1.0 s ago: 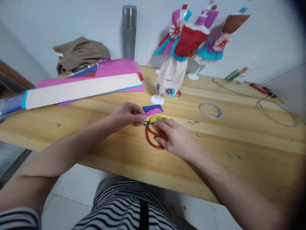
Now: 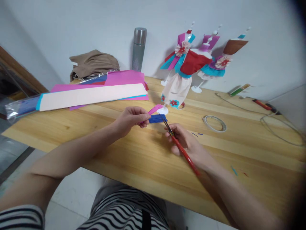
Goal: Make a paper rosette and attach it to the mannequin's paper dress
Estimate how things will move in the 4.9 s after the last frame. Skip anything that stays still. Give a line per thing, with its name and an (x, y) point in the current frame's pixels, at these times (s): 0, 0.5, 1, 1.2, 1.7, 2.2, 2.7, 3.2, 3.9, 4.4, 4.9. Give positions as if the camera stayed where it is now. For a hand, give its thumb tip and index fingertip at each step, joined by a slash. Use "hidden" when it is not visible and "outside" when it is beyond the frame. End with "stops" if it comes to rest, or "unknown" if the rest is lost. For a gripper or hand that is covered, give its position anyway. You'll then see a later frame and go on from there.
scissors with red and yellow handles: (176, 142) (174, 142) (175, 142) (171, 140) (157, 152) stops
folded pink paper strip: (154, 110) (159, 121) (158, 120) (148, 111) (152, 117) (159, 130) (162, 135) (160, 131) (156, 127) (156, 124) (157, 128)
left hand: (153, 118)/(147, 120) (156, 127)/(152, 128) (155, 127)/(152, 128) (148, 115)/(143, 117) (151, 121)/(147, 122) (156, 131)/(155, 133) (158, 135)/(155, 138) (156, 131)/(154, 132) (146, 115)/(150, 113) (151, 117)/(153, 117) (153, 122)/(153, 119)
right hand: (165, 146)/(166, 135) (164, 144)/(164, 139) (162, 143)/(166, 139) (161, 143)/(162, 138) (162, 159)/(151, 143) (163, 148)/(161, 149) (160, 136)/(162, 138) (160, 132)/(163, 135) (163, 126)/(163, 128) (161, 125)/(161, 126) (162, 127)/(163, 130)

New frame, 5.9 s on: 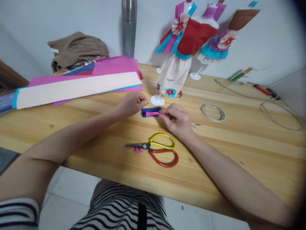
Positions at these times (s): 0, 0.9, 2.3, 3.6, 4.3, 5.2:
folded pink paper strip: (153, 114) (158, 114) (151, 120) (152, 112) (157, 109) (156, 108)
folded dark blue paper strip: (151, 111) (151, 111) (152, 113) (158, 110) stops
left hand: (148, 102)/(145, 109) (155, 115)/(157, 116) (144, 112)/(146, 109) unknown
right hand: (160, 114)/(158, 116) (161, 117)/(159, 117) (155, 119)/(156, 122) (158, 114)/(161, 118) (164, 113)/(165, 119) (159, 114)/(162, 118)

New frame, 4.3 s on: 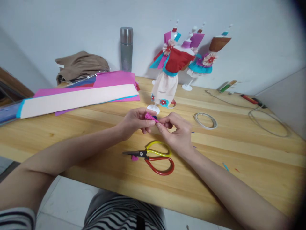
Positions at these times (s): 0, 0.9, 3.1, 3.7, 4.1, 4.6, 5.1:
scissors with red and yellow handles: (149, 156) (149, 156) (166, 143) (160, 149) (159, 149) (160, 148) (161, 148)
folded pink paper strip: (152, 118) (151, 117) (143, 125) (146, 130) stops
left hand: (158, 125)/(156, 117) (158, 123)/(154, 123) (147, 129)/(145, 131) (149, 134)/(146, 136) stops
right hand: (158, 122)/(159, 128) (154, 123)/(157, 127) (158, 150)/(151, 132) (146, 154)/(149, 148) (146, 154)/(146, 146) (145, 149)/(151, 149) (152, 154)/(151, 149)

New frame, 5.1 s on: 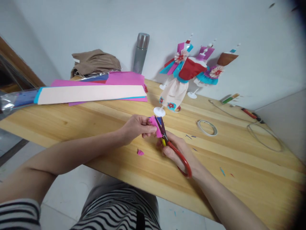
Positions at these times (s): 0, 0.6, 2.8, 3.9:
scissors with red and yellow handles: (169, 144) (168, 146) (173, 155) (173, 155)
folded pink paper strip: (156, 127) (156, 128) (152, 122) (153, 125)
folded dark blue paper strip: (160, 121) (160, 121) (160, 121) (153, 121)
left hand: (158, 130)/(155, 132) (158, 131)/(155, 134) (154, 123)/(154, 126) (151, 114)/(147, 119)
right hand: (162, 147)/(158, 145) (157, 147)/(156, 144) (169, 140)/(167, 132) (158, 125)/(159, 127)

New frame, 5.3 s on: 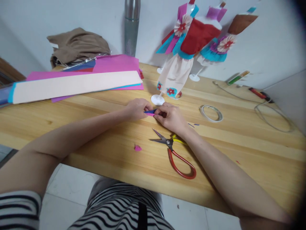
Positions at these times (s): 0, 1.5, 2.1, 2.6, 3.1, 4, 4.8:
folded pink paper strip: (151, 115) (152, 120) (151, 116) (152, 115) (153, 115) (153, 113) (157, 102)
folded dark blue paper strip: (151, 112) (153, 111) (153, 112) (152, 112) (154, 112) (155, 111) (162, 100)
left hand: (147, 114)/(151, 113) (146, 114)/(149, 113) (146, 113)/(150, 113) (149, 115)/(150, 113) (149, 113)/(150, 113) (152, 112)/(149, 112) (152, 102)/(152, 105)
right hand: (156, 115)/(156, 117) (158, 119)/(160, 122) (158, 114)/(156, 116) (157, 114)/(155, 115) (157, 114)/(153, 113) (158, 112)/(159, 115) (181, 155)/(163, 133)

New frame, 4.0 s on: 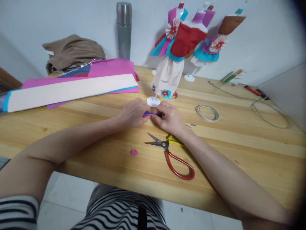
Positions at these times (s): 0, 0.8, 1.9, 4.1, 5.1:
scissors with red and yellow handles: (170, 149) (168, 149) (177, 133) (165, 149) (162, 146)
folded pink paper strip: (149, 116) (152, 105) (159, 105) (152, 112) (148, 102)
folded dark blue paper strip: (151, 114) (157, 103) (163, 101) (153, 108) (150, 94)
left hand: (148, 115)/(145, 115) (147, 105)/(147, 108) (150, 103)/(150, 107) unknown
right hand: (154, 114)/(155, 118) (178, 157)/(159, 135) (178, 140)/(163, 130) (160, 116)/(161, 121) (159, 137)/(155, 126)

